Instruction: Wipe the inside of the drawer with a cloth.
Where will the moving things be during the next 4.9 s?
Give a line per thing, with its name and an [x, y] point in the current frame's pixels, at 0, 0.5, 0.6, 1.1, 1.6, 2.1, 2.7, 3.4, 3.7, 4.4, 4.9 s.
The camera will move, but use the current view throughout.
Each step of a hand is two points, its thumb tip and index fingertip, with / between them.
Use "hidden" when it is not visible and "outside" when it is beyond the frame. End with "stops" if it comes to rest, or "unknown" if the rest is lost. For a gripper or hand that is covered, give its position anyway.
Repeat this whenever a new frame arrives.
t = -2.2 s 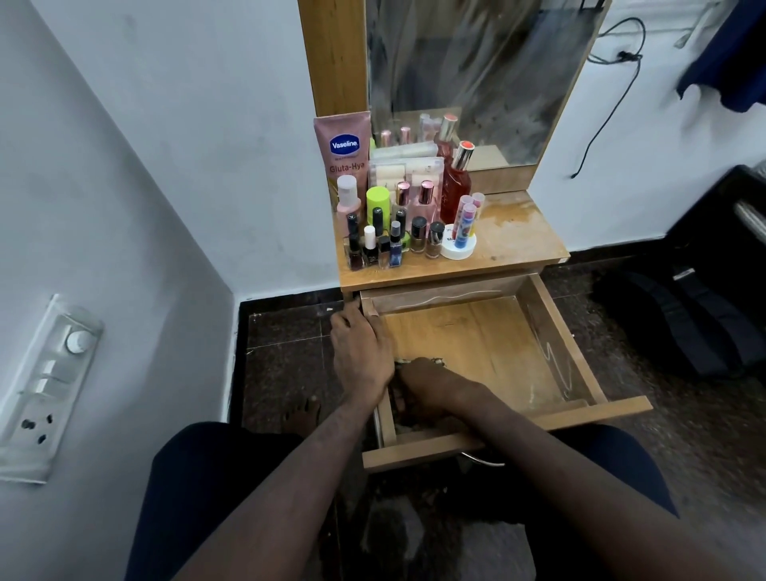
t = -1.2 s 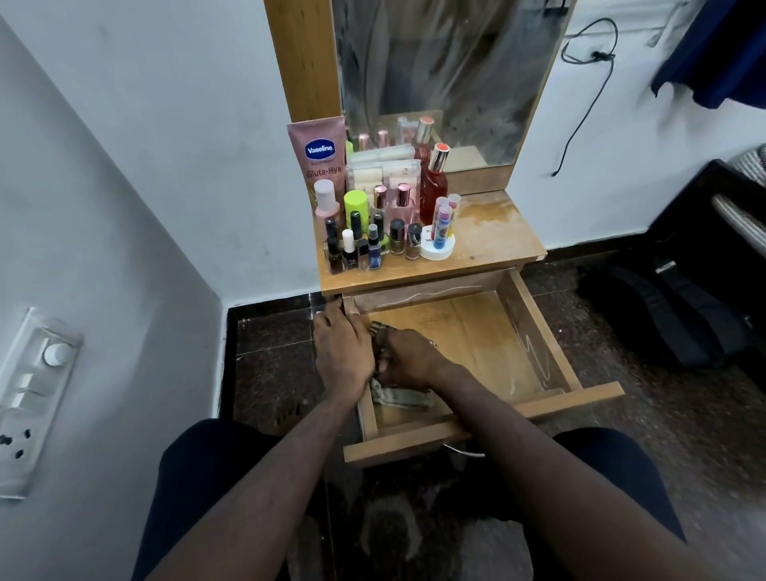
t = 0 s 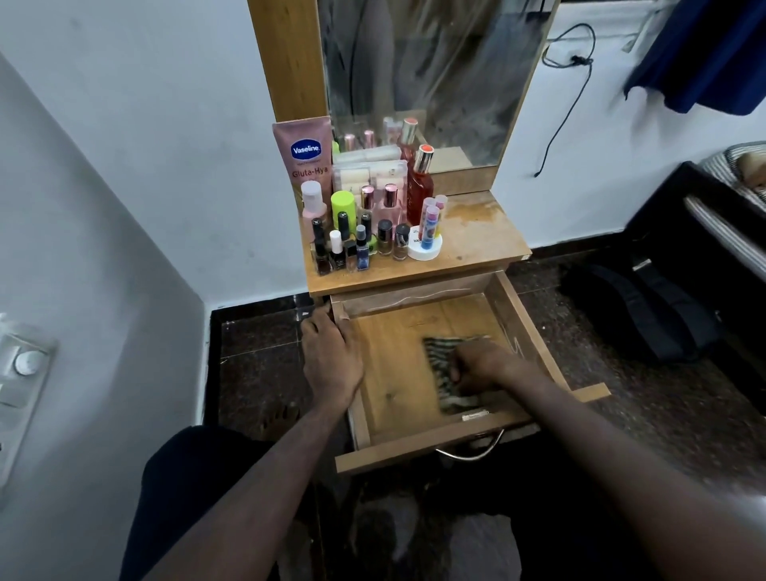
checkered cloth: [449, 373] [430, 377] [426, 379] [457, 386] [503, 379] [517, 381] [488, 323] [478, 333] [524, 332] [519, 363] [509, 341]
left hand: [340, 314]/[330, 315] [341, 316]/[328, 316] [365, 321]/[359, 323] [463, 390]/[454, 367] [510, 379]/[493, 353] [519, 373]/[509, 348] [494, 345]/[496, 311] [484, 329]/[475, 330] [530, 337]/[541, 344] [522, 323]/[531, 331] [500, 311]/[507, 322]
right hand: [460, 389]/[458, 377] [432, 404]/[429, 392] [436, 389]/[435, 373] [526, 303]/[512, 308] [531, 302]/[513, 307] [532, 300]/[516, 306] [533, 297]/[512, 311] [554, 280]/[515, 305] [548, 285]/[511, 308] stops

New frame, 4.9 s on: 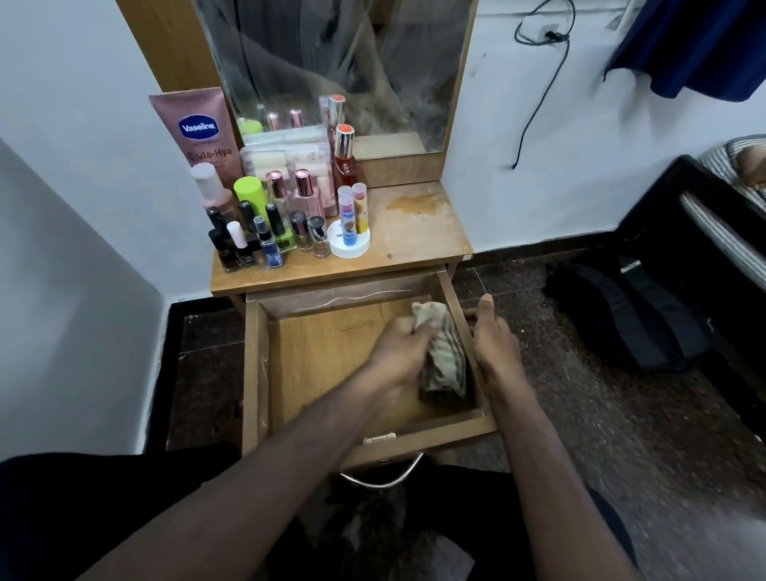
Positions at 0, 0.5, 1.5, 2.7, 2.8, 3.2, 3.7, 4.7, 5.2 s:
checkered cloth: [440, 351] [401, 359] [460, 353] [470, 367] [470, 376] [462, 369] [425, 273] [432, 281] [464, 339]
left hand: [431, 317]/[440, 330] [395, 332]/[414, 343] [465, 320]/[472, 330] [476, 376]/[459, 388] [474, 385]/[452, 391] [471, 374]/[456, 388] [438, 271]/[448, 294] [444, 280]/[447, 286] [466, 346]/[469, 350]
right hand: [489, 292]/[458, 314] [473, 297]/[457, 310] [483, 310]/[470, 324] [490, 311]/[456, 322] [492, 313]/[457, 319] [493, 310]/[460, 318] [490, 313]/[457, 316] [490, 316]/[458, 321] [489, 322]/[461, 320]

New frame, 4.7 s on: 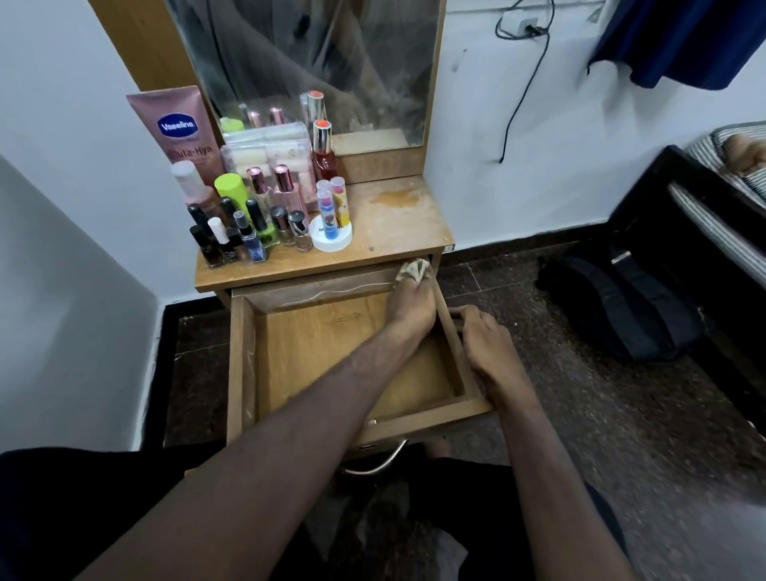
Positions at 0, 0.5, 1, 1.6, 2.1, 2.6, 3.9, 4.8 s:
checkered cloth: [414, 273] [446, 328] [413, 276] [436, 325] [411, 360] [400, 324] [267, 415] [343, 368]
left hand: [426, 271]/[430, 278] [448, 336]/[452, 340] [425, 282]/[433, 309] [442, 333]/[438, 348] [418, 335]/[422, 332] [274, 301]/[279, 298] [220, 307]/[230, 307] [206, 300]/[241, 301]
right hand: [469, 305]/[440, 311] [469, 311]/[443, 311] [467, 318]/[455, 318] [471, 310]/[448, 317] [415, 296]/[386, 315] [400, 333]/[410, 328] [275, 425]/[290, 417] [338, 349]/[343, 352]

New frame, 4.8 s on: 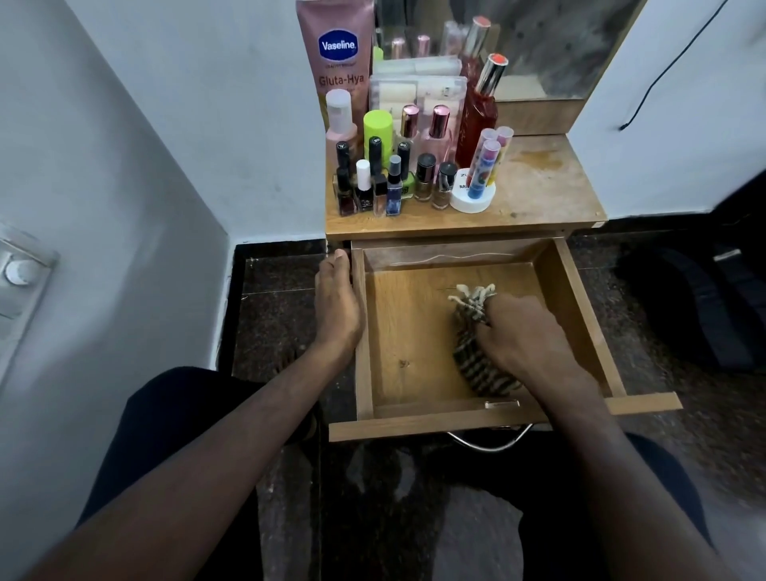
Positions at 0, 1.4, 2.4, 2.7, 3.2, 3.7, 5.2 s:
checkered cloth: [475, 341] [370, 277] [372, 361] [413, 330] [382, 359] [441, 309] [450, 283]
left hand: [337, 250]/[357, 254] [339, 262]/[356, 263] [335, 260]/[353, 255] [343, 265]/[354, 258] [335, 260]/[353, 256] [335, 262]/[354, 256] [328, 264]/[356, 255]
right hand: [472, 321]/[476, 325] [366, 298]/[352, 288] [390, 380]/[392, 377] [403, 317]/[396, 316] [384, 369]/[395, 356] [437, 275]/[423, 283] [444, 252]/[446, 265]

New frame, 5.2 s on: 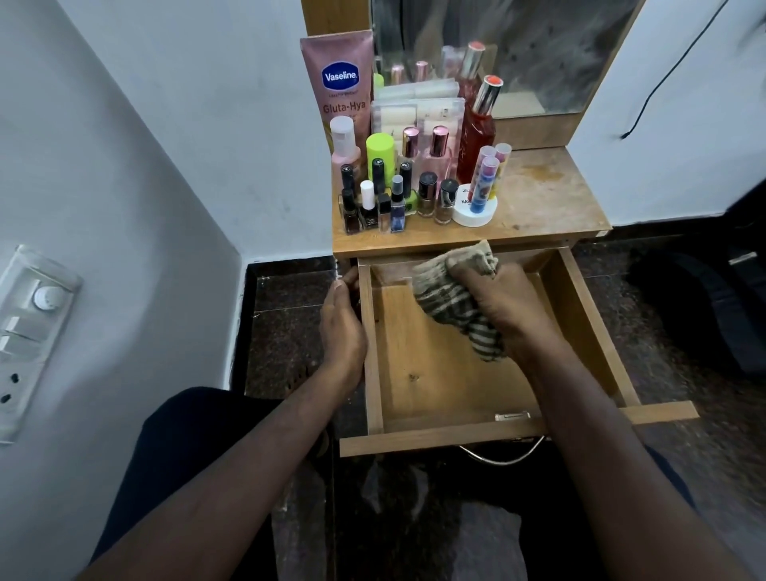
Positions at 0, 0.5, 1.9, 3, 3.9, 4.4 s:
checkered cloth: [456, 296] [377, 301] [500, 300] [485, 269] [425, 274] [411, 279]
left hand: [337, 281]/[364, 271] [339, 275]/[368, 274] [358, 270]/[373, 280] [362, 276]/[367, 285] stops
right hand: [449, 266]/[451, 278] [380, 310]/[377, 312] [539, 270]/[527, 276] [500, 261]/[503, 255] [434, 267]/[442, 273] [411, 278]/[416, 268]

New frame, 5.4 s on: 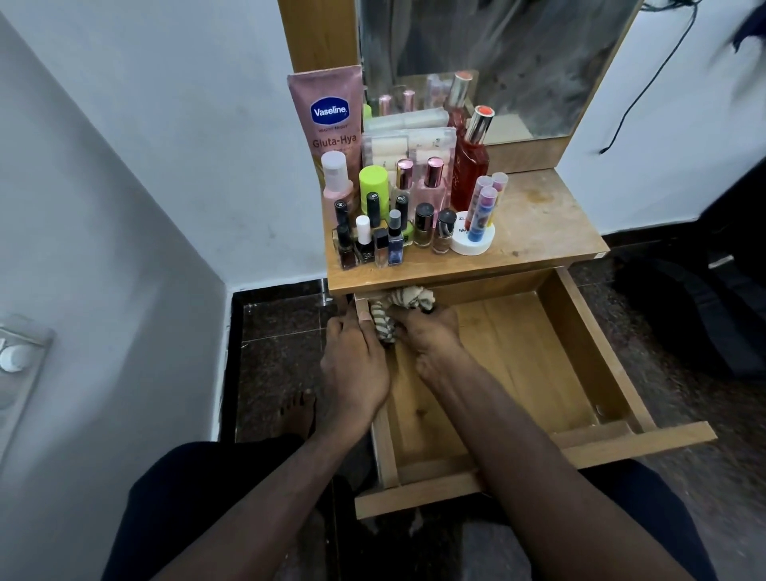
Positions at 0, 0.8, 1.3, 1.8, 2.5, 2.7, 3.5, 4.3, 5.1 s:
checkered cloth: [396, 308] [503, 293] [503, 300] [471, 330] [577, 290] [573, 293] [388, 465] [522, 434] [491, 391]
left hand: [358, 315]/[360, 314] [361, 316]/[362, 314] [362, 316]/[362, 317] [384, 315]/[372, 319] [381, 325]/[368, 317] [380, 320]/[369, 317] [352, 304]/[370, 312] [378, 325]/[375, 325] [492, 370]/[484, 367]
right hand: [381, 310]/[399, 307] [504, 288]/[520, 288] [517, 286]/[525, 287] [466, 312]/[467, 311] [572, 323]/[592, 293] [520, 306]/[526, 272] [411, 478]/[419, 494] [515, 429]/[526, 445] [539, 324]/[530, 340]

